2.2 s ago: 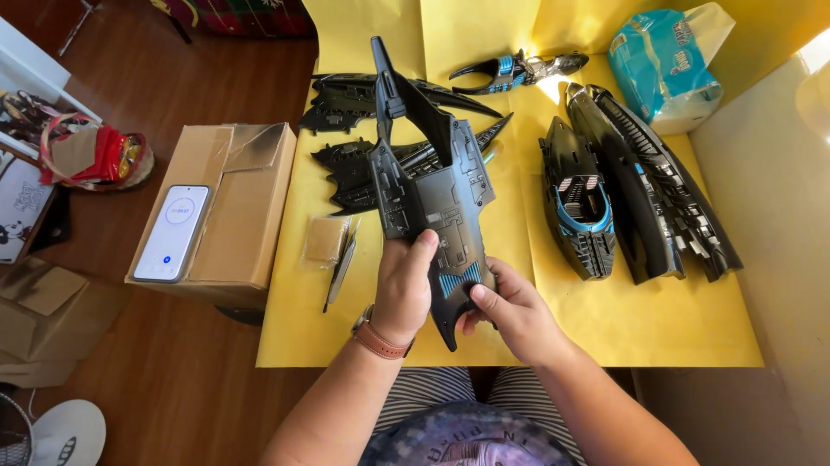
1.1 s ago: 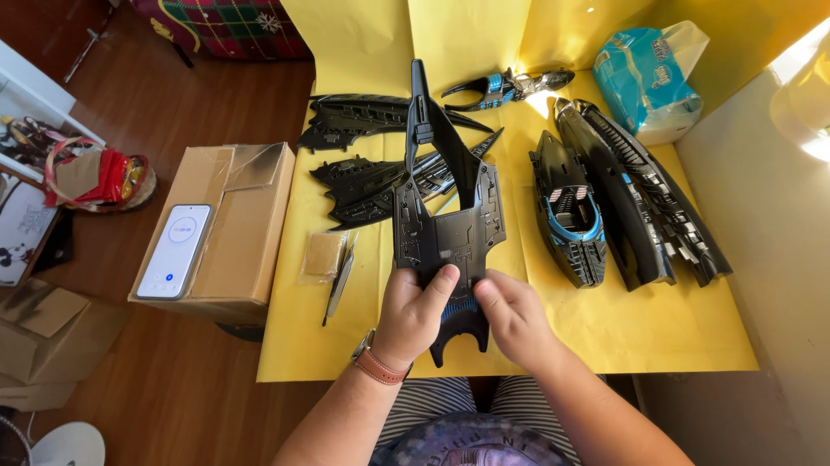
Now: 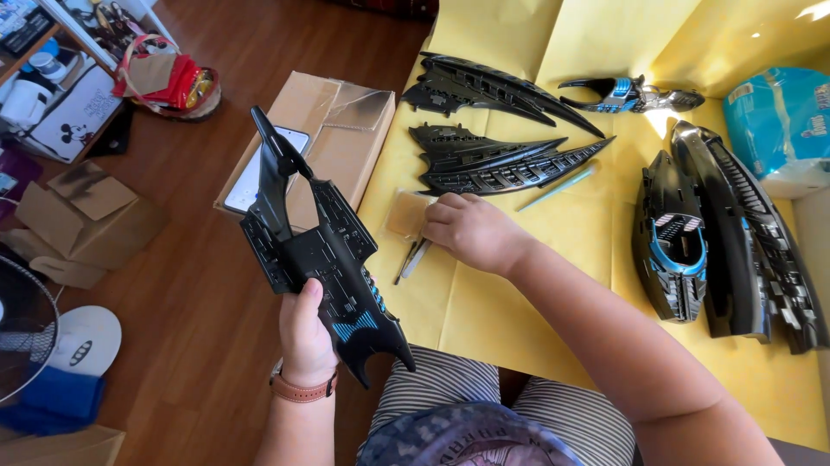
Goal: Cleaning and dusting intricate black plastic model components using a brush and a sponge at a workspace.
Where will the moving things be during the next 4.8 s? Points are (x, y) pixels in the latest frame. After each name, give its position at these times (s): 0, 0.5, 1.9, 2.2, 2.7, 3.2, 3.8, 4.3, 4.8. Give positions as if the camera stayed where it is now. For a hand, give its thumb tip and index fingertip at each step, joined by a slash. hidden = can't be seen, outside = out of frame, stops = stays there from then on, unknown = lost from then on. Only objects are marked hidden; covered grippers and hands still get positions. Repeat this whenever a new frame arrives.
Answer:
black model hull panel with blue stripes: (318, 259) (340, 224) (334, 233) (372, 232) (374, 195) (383, 211) (527, 242) (530, 242) (538, 241)
yellow square sponge: (409, 214) (409, 214) (401, 211) (461, 138) (538, 143) (539, 157) (736, 292) (618, 315) (597, 306)
small clear plastic bag: (407, 216) (407, 216) (401, 212) (462, 136) (538, 142) (540, 153) (740, 290) (619, 311) (598, 304)
left hand: (320, 269)/(330, 246) (349, 236)/(351, 215) (341, 243)/(340, 241) (380, 237)/(378, 240) (383, 202)/(388, 196) (377, 227)/(387, 214) (536, 244)/(550, 231) (536, 243)/(523, 192) (582, 285)/(572, 291)
right hand: (428, 238)/(427, 233) (428, 226)/(433, 224) (408, 226)/(391, 199) (452, 149)/(464, 140) (546, 155)/(544, 143) (546, 154)/(540, 147) (742, 297)/(744, 274) (622, 338)/(628, 314) (627, 325)/(612, 297)

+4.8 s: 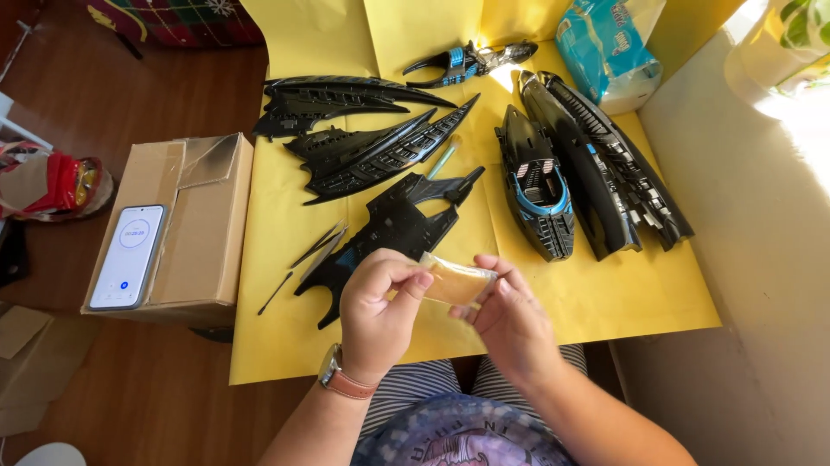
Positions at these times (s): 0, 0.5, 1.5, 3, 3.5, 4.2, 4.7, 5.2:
yellow square sponge: (454, 283) (445, 285) (573, 235) (519, 299) (513, 295) (517, 283) (506, 279) (500, 275)
small clear plastic bag: (454, 281) (441, 283) (347, 250) hidden hidden (209, 190) stops
left hand: (426, 271)/(420, 279) (407, 278)/(407, 280) (297, 262)/(307, 260) (242, 197)/(254, 191) (239, 214)/(216, 196) (215, 210)/(222, 187) (389, 263)/(360, 210) (400, 273)/(373, 236)
right hand: (497, 288)/(482, 265) (480, 298)/(481, 289) (571, 262)/(579, 253) (538, 283)/(520, 274) (533, 280)/(517, 272) (542, 272)/(526, 259) (512, 283)/(523, 257) (503, 274)/(497, 259)

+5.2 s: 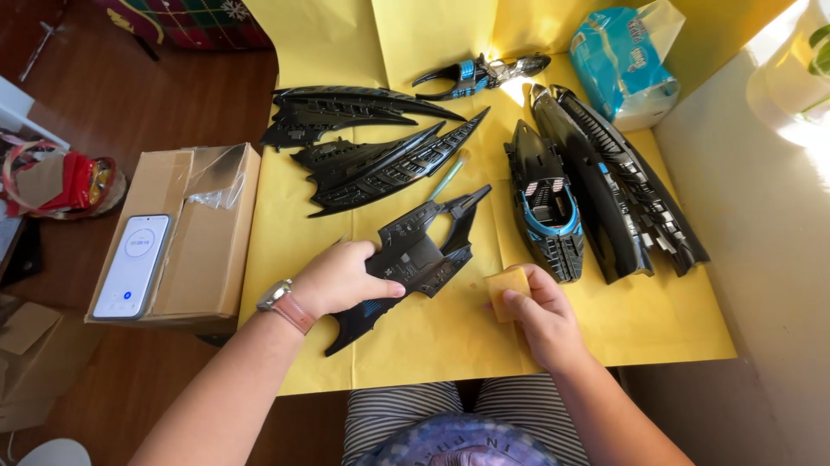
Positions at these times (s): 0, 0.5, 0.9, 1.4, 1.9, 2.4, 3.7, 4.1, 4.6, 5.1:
black model hull panel with blue stripes: (407, 259) (408, 251) (414, 247) (414, 247) (414, 247) (408, 247) (427, 153) (428, 155) (431, 159) (433, 160)
yellow square sponge: (508, 293) (545, 306) (602, 308) (583, 253) (513, 284) (467, 265) (483, 156) (480, 157) (497, 145) (483, 152)
black model cockpit with blue rim: (546, 203) (546, 203) (548, 193) (530, 151) (524, 130) stops
left hand: (407, 291)/(380, 250) (399, 271)/(374, 226) (540, 280)/(552, 233) (536, 227)/(541, 195) (387, 247)/(358, 227) (420, 270)/(401, 249) (426, 172)/(427, 149) (429, 177)/(431, 149) (430, 169)/(437, 159) (443, 162)/(445, 172)
right hand: (512, 292)/(506, 276) (538, 311)/(542, 299) (601, 309)/(595, 290) (583, 256)/(584, 239) (512, 280)/(504, 266) (465, 260)/(454, 246) (486, 164)/(492, 127) (479, 165)/(483, 129) (493, 154)/(501, 119) (474, 160)/(481, 124)

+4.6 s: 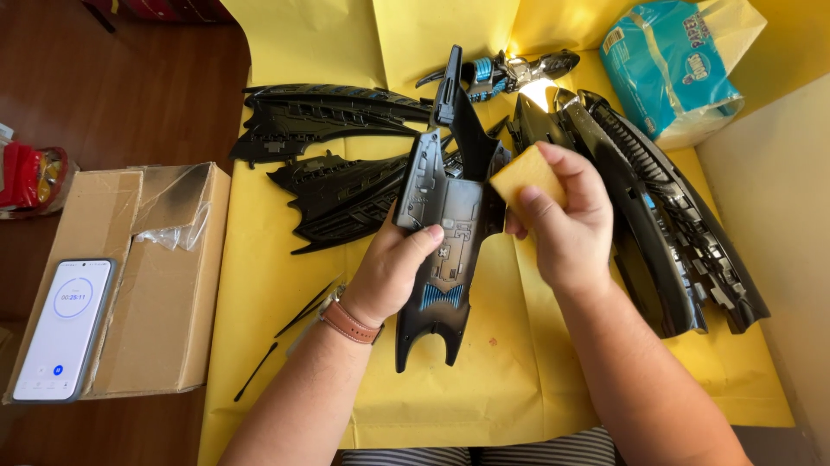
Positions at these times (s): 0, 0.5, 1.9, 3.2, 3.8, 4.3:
yellow square sponge: (527, 184) (510, 193) (505, 200) (551, 180) (474, 224) (460, 235)
left hand: (444, 220)/(451, 201) (462, 212)/(460, 217) (469, 210)/(464, 212) (436, 224)/(444, 197) stops
right hand: (521, 195)/(533, 151) (498, 203)/(507, 157) (498, 207)/(500, 172) (553, 186)/(571, 153) (488, 223)/(470, 227) (474, 232)/(462, 234)

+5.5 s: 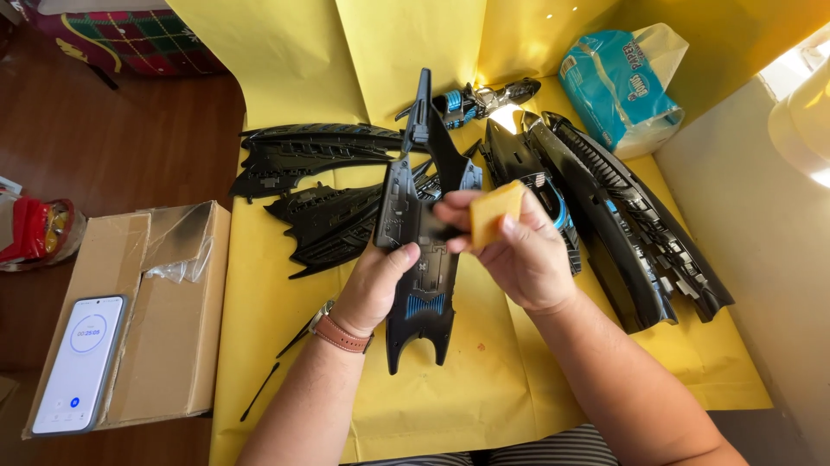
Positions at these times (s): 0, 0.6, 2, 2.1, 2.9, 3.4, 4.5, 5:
yellow square sponge: (495, 215) (471, 225) (463, 234) (468, 227) (466, 231) (468, 228) (467, 235) (482, 210)
left hand: (419, 248)/(430, 220) (412, 239)/(417, 202) (429, 230)/(433, 241) (430, 231)/(434, 241) (428, 231)/(438, 235) (435, 235)/(441, 251) (430, 237)/(444, 236) (424, 248)/(436, 244)
right hand: (511, 220)/(498, 195) (468, 237)/(474, 190) (454, 240)/(455, 205) (455, 235)/(457, 201) (456, 237)/(459, 202) (454, 236)/(456, 203) (457, 236)/(458, 203) (479, 218)/(482, 184)

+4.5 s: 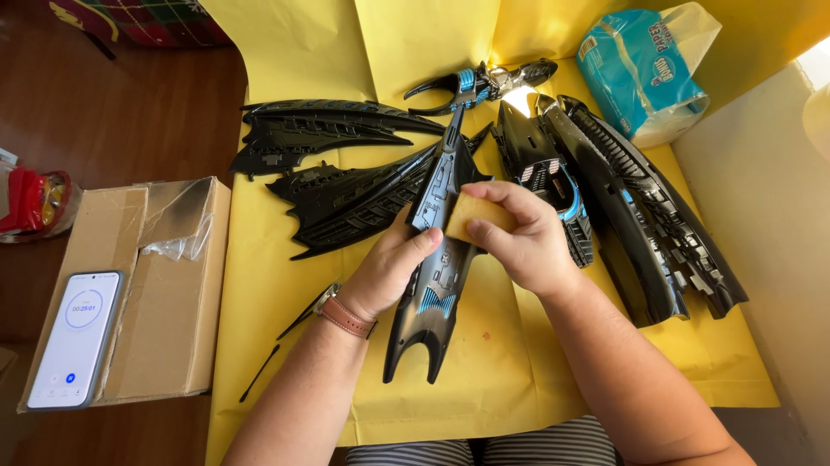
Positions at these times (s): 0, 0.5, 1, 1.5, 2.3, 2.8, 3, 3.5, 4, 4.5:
yellow square sponge: (479, 219) (496, 193) (476, 220) (478, 215) (480, 210) (479, 217) (478, 219) (497, 190) (479, 211) (481, 214)
left hand: (442, 219)/(456, 219) (435, 231)/(446, 227) (443, 223)/(452, 222) (432, 217)/(441, 190) (430, 217)/(444, 198) (429, 221)/(442, 197) (430, 219)/(444, 199) (424, 218)/(439, 196) (432, 221)/(443, 186) (445, 224)/(452, 193)
right hand: (468, 220)/(471, 185) (491, 201)/(496, 166) (466, 222)/(471, 187) (471, 219)/(476, 184) (470, 216)/(472, 183) (473, 216)/(475, 183) (471, 220)/(472, 187) (496, 198)/(504, 159) (472, 219)/(486, 179) (465, 219)/(475, 188)

